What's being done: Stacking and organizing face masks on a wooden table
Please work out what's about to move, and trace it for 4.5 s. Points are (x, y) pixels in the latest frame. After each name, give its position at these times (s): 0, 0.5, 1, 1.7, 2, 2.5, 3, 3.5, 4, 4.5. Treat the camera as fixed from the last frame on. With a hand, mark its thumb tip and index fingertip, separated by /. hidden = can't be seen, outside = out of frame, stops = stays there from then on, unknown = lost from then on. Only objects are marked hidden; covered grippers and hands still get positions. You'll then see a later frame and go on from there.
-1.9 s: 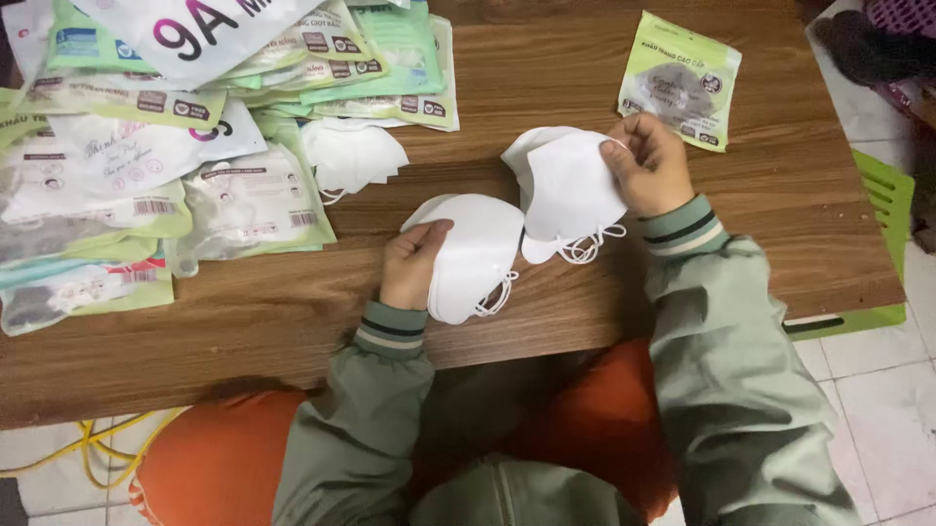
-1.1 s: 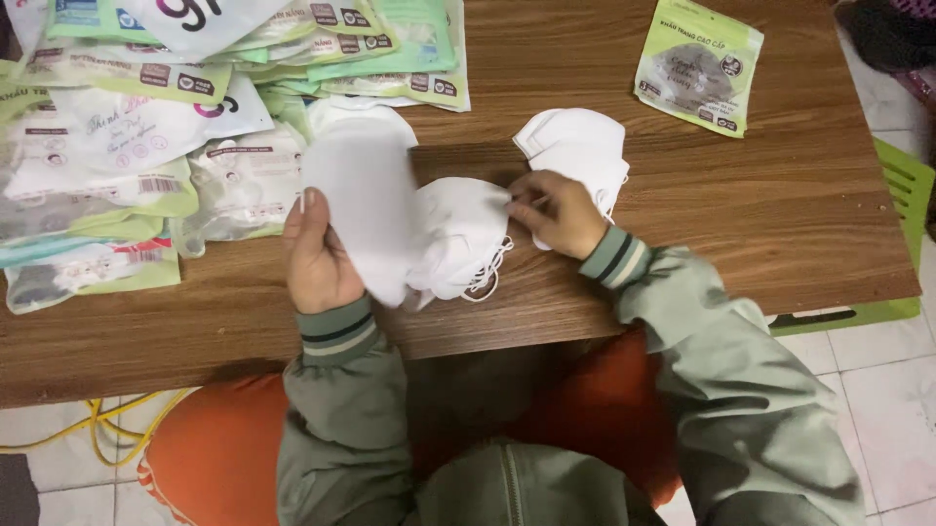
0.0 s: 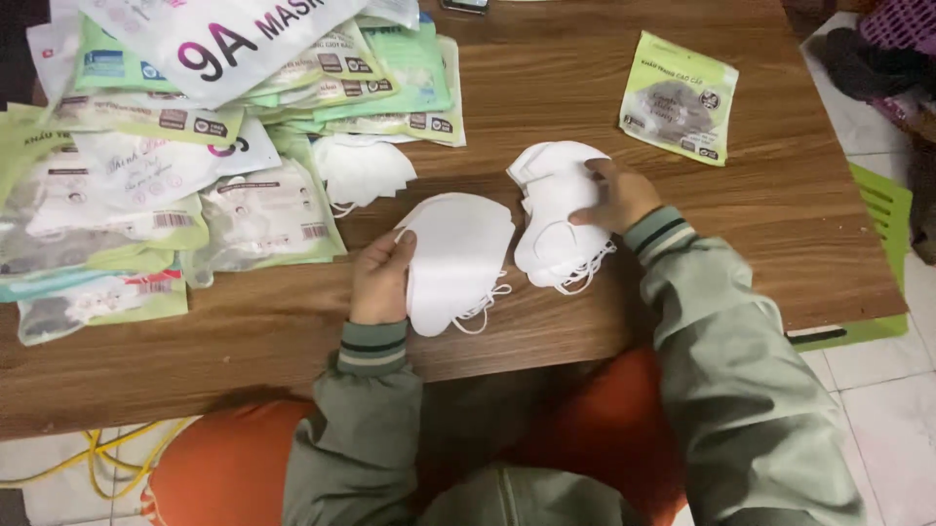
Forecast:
loose pile of white face masks: (556, 168) (533, 157) (516, 170) stops
white folded face mask: (562, 226) (532, 196) (546, 181) (474, 263) (473, 268) (470, 269) (463, 265) (462, 263) hidden hidden
white folded face mask: hidden hidden hidden (538, 189) (538, 189) (538, 189) (533, 200) (553, 173) (468, 258) (458, 262)
left hand: (409, 235)/(414, 228) (414, 233)/(418, 235) (419, 233)/(422, 235) (429, 233)/(443, 235) (441, 241)/(442, 240) (436, 238)/(439, 241) (427, 237)/(430, 239) (428, 238)/(431, 238) (437, 236)/(436, 239) (427, 234)/(429, 237)
right hand: (571, 218)/(585, 166) (541, 183)/(564, 144) (581, 152)/(593, 145) (499, 232)/(509, 230) (498, 231)/(505, 230) (544, 200)/(575, 152) (564, 186)/(576, 155) (604, 137)/(616, 136) (503, 219)/(510, 213) (543, 196)/(566, 150)

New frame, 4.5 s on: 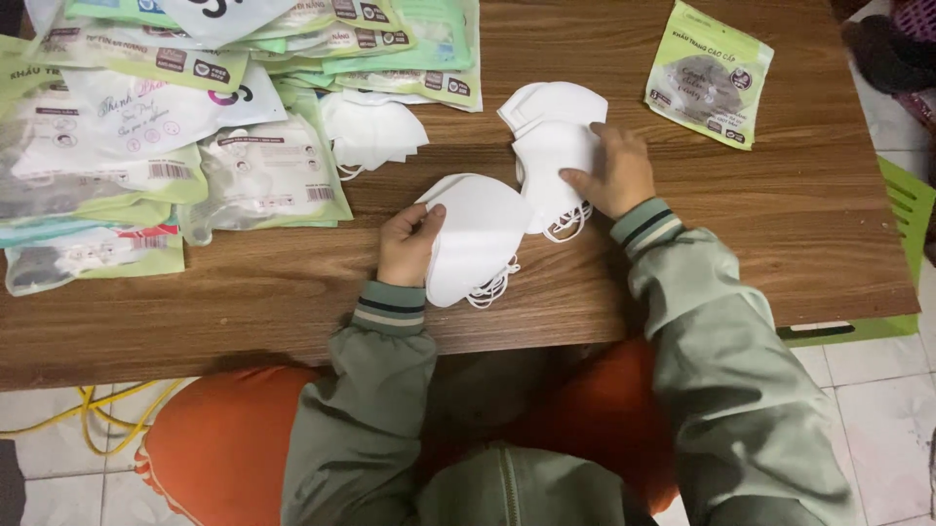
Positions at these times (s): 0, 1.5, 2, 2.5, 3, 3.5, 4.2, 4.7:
white folded face mask: (556, 172) (576, 156) (572, 161) (499, 221) (481, 234) (482, 235) hidden hidden
white folded face mask: hidden hidden hidden hidden (553, 168) (559, 166) (506, 216) (473, 231)
right hand: (563, 172)/(592, 125) (609, 127)/(624, 116) (612, 119)/(612, 120) (536, 174)/(531, 178) (569, 163)/(571, 138) (575, 172)/(608, 118) (537, 178)/(537, 169) (553, 184)/(555, 163)

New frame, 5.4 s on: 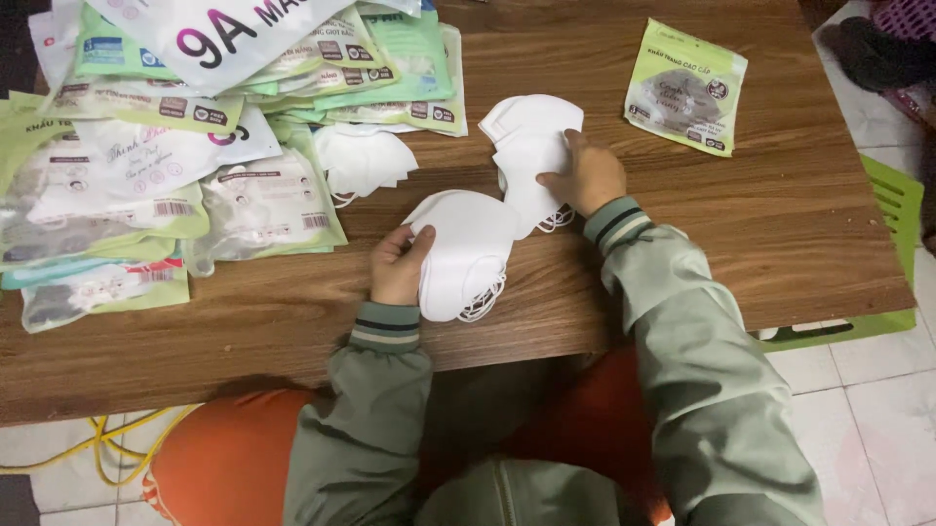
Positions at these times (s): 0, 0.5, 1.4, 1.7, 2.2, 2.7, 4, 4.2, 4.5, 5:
stack of white face masks: (462, 251) (459, 253) (475, 263) (484, 234) (487, 233) (479, 259) (428, 260) (435, 262) (444, 265) (450, 272)
white folded face mask: (534, 175) (549, 179) (475, 263) hidden hidden hidden hidden hidden hidden hidden
left hand: (430, 228)/(427, 228) (431, 227)/(429, 227) (443, 236)/(431, 212) (429, 226)/(448, 231) (438, 234)/(452, 237) (461, 243)/(464, 237) (383, 212)/(418, 202) (394, 216)/(427, 207) (399, 214)/(435, 203) (400, 212)/(455, 208)
right hand: (542, 182)/(568, 135) (581, 151)/(590, 139) (499, 269)/(487, 229) (505, 257)/(500, 227) (493, 257)/(483, 218) (513, 275)/(491, 242) (463, 320)/(462, 256) (481, 292)/(476, 250) (493, 276)/(486, 226) (488, 276)/(479, 262)

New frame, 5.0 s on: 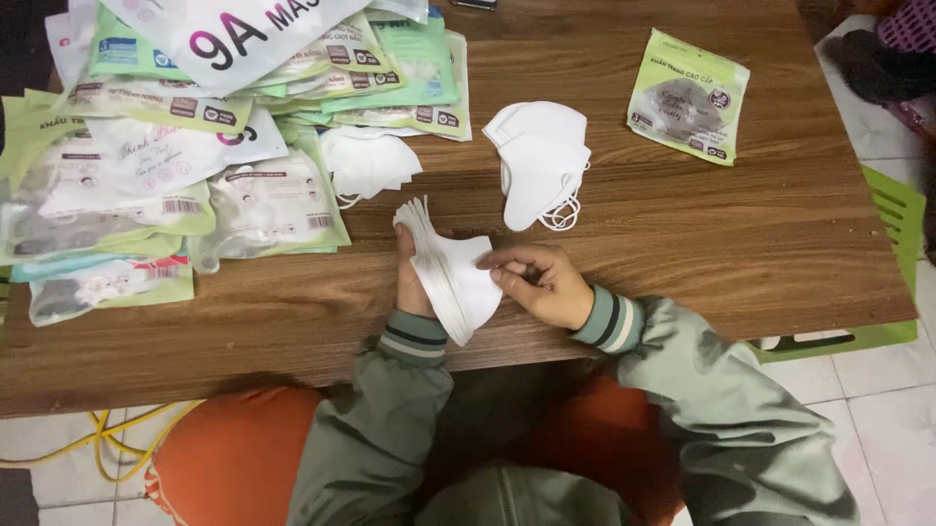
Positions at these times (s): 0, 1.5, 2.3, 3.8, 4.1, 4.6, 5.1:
right hand: (491, 277)/(482, 264) (472, 312)/(473, 274) (472, 306)/(468, 271) (476, 311)/(472, 281) (485, 288)/(469, 267) (476, 294)/(471, 255) (473, 305)/(466, 272)

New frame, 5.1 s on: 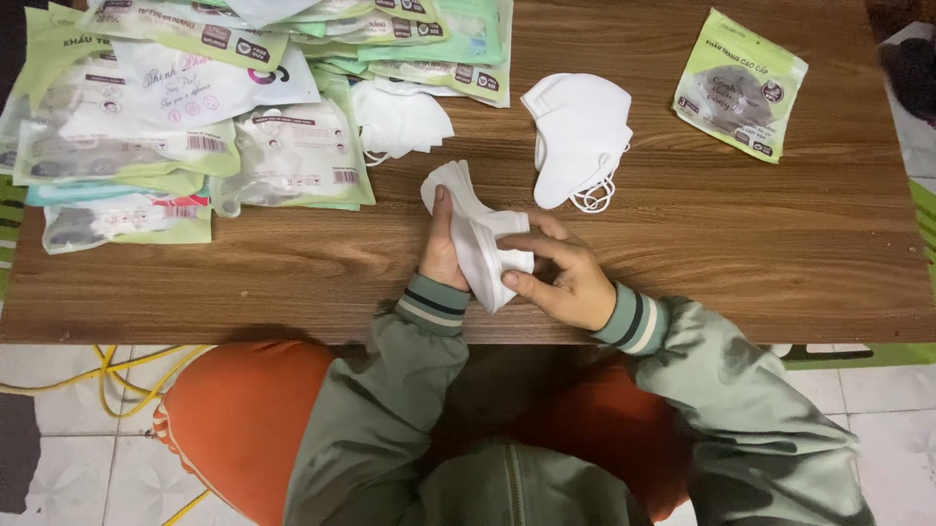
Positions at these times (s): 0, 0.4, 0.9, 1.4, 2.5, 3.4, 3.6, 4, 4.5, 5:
stack of white face masks: (478, 240) (478, 239) (479, 239) (478, 239) (510, 204) (682, 118) (581, 174) (510, 227) (495, 244) (443, 181)
loose pile of white face masks: (579, 136) (579, 136) (579, 136) (579, 136) (579, 136) (579, 153) (584, 103) stops
left hand: (450, 183)/(486, 182) (451, 179)/(483, 179) (448, 185)/(482, 185) (454, 185)/(492, 185) (492, 203)/(469, 184) (570, 188)/(545, 125) (584, 260)/(537, 177) (512, 248)/(500, 210) (487, 233)/(465, 208) (479, 193)/(453, 204)
right hand: (502, 277)/(499, 242) (518, 261)/(500, 239) (512, 261)/(508, 222) (503, 272)/(502, 232) (555, 217)/(564, 154) (692, 163)/(735, 129) (610, 212)/(638, 173) (534, 235)/(535, 200) (575, 218)/(559, 182) (721, 150)/(739, 127)

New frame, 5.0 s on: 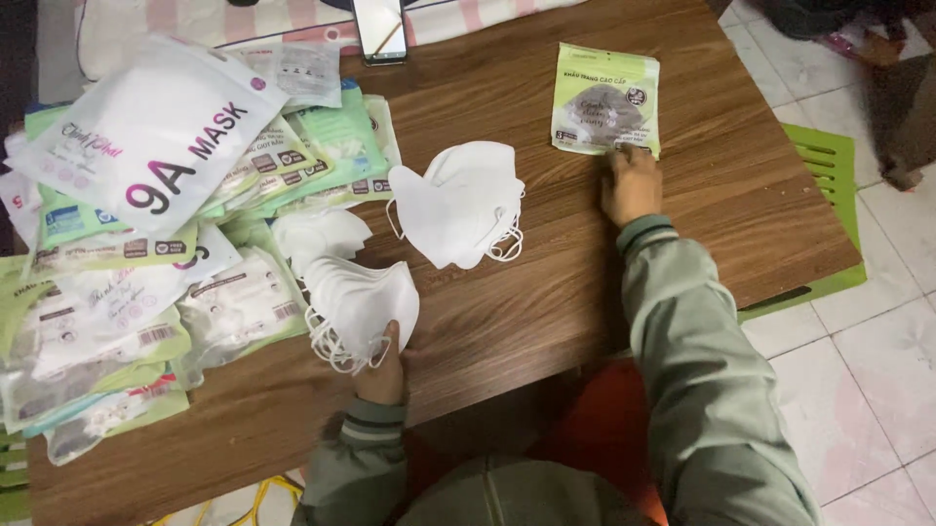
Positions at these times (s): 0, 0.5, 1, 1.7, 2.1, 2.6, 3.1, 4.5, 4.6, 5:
stack of white face masks: (363, 307) (364, 292) (330, 311) (416, 372) (519, 289) (541, 302) (538, 313) (513, 352) stops
green mask pouch: (605, 101) (608, 100) (480, 195) (403, 277) (411, 293) (389, 317) (375, 328) (382, 329) (393, 325) (398, 334)
left hand: (395, 309)/(381, 318) (398, 317)/(338, 309) (390, 314)/(342, 313) (458, 364)/(444, 332) (459, 340)/(433, 310) (409, 345)/(406, 329) (440, 341)/(420, 299) (447, 357)/(446, 361) (454, 359)/(454, 362) (453, 362)/(453, 362)
right hand: (603, 179)/(610, 155) (615, 154)/(622, 148) (467, 235)/(464, 212) (443, 348)/(435, 330) (528, 263)/(528, 242) (545, 283)/(542, 267) (539, 288)/(539, 274) (464, 330)/(458, 285) (460, 330)/(451, 307) (447, 340)/(442, 305)

